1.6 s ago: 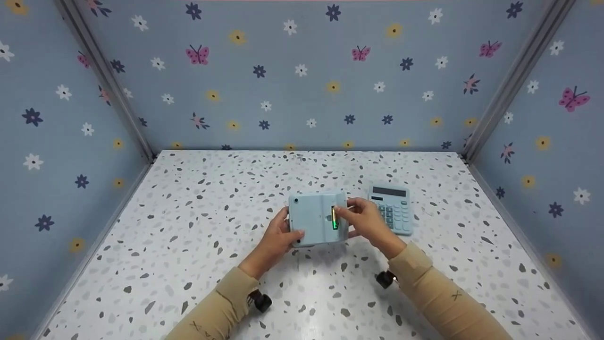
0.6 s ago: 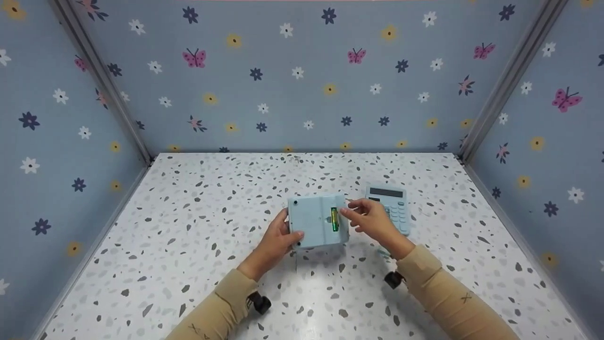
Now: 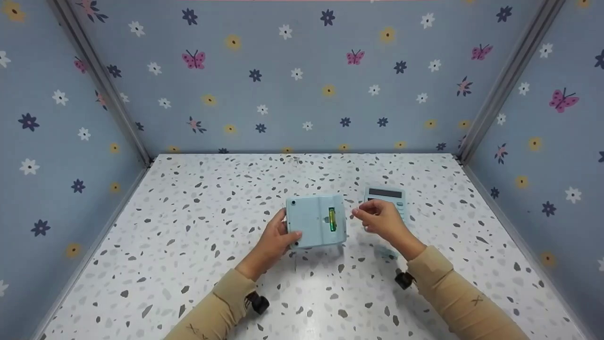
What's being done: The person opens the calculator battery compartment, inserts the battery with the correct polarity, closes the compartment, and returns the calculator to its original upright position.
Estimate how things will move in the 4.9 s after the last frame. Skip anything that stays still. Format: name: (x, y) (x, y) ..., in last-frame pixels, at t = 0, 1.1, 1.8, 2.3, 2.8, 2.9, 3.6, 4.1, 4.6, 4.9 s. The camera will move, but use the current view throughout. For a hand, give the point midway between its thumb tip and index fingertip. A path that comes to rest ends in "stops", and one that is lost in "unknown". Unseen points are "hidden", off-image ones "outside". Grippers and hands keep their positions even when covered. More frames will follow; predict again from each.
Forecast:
small light blue battery cover: (386, 251) (386, 251) (386, 251) hidden hidden hidden hidden hidden (369, 229) (366, 224)
right hand: (348, 206) (368, 217) (372, 235) (374, 242) (372, 245) (372, 246) (371, 243) (365, 234) (360, 225) (358, 220)

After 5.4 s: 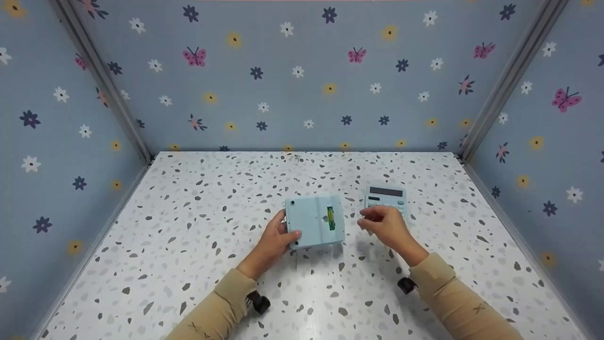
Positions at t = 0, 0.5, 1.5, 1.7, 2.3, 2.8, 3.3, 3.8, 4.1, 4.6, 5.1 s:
small light blue battery cover: (361, 217) (355, 213) (342, 212) (340, 213) (336, 216) (335, 217) (335, 219) stops
right hand: (353, 214) (347, 209) (334, 207) (332, 207) stops

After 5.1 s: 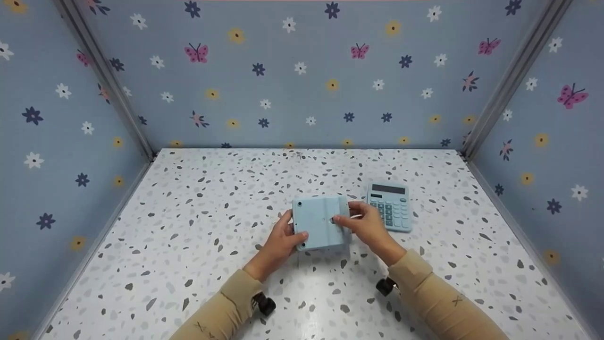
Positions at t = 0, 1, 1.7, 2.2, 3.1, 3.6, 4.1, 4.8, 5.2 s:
light blue calculator: (321, 222) (319, 225) (325, 229) (327, 230) (330, 230) (330, 225) (323, 223) (318, 226) (315, 219)
left hand: (300, 215) (303, 219) (311, 229) (314, 236) (313, 238) (307, 227) (301, 230) (294, 231) (294, 226)
right hand: (331, 207) (331, 207) (337, 205) (338, 208) (343, 209) (344, 202) (338, 199) (332, 205) (331, 201)

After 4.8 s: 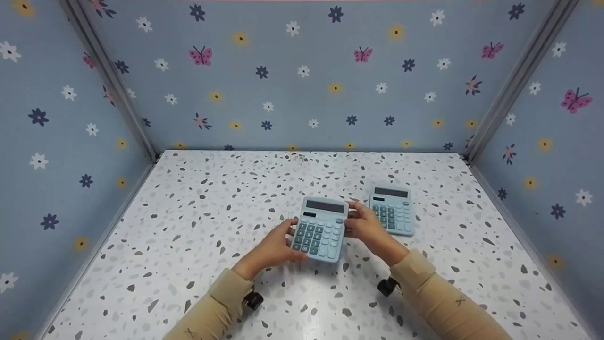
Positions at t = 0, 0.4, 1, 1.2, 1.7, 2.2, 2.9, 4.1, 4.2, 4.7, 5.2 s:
light blue calculator: (320, 229) (317, 222) (310, 212) (307, 209) (301, 200) (294, 189) (289, 182) (285, 201) (285, 204) (284, 210) (284, 209)
left hand: (297, 234) (296, 228) (289, 220) (287, 217) (280, 207) (272, 195) (269, 189) (273, 210) (272, 213) (269, 221) (267, 217)
right hand: (334, 208) (334, 204) (326, 196) (325, 193) (318, 188) (311, 183) (304, 179) (300, 198) (300, 200) (299, 206) (298, 204)

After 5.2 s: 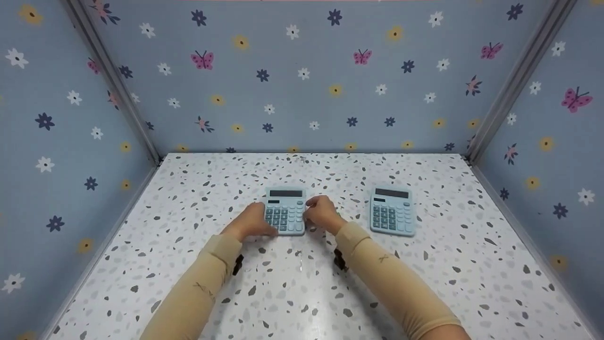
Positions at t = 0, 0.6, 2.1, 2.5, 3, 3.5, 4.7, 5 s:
left hand: (269, 218) (264, 194) (298, 196) (312, 199) (325, 203) (342, 207) (361, 211) (366, 213)
right hand: (299, 206) (310, 188) (354, 186) (364, 189) (376, 192) (387, 193) (403, 187) (404, 189)

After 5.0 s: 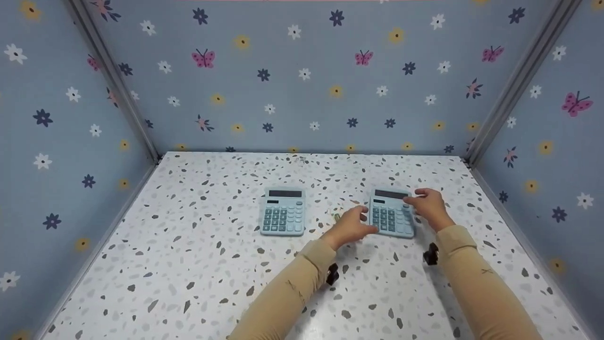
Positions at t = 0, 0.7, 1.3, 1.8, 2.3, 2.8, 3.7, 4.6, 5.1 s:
light blue calculator: (392, 212) (392, 211) (392, 213) (392, 210) (392, 207) (388, 206) (382, 206) (377, 209) (374, 211)
left hand: (366, 215) (371, 218) (377, 222) (374, 218) (373, 210) (366, 210) (356, 206) (359, 211) (358, 213)
right hand: (403, 190) (401, 193) (401, 193) (404, 192) (406, 190) (403, 190) (396, 190) (389, 194) (382, 196)

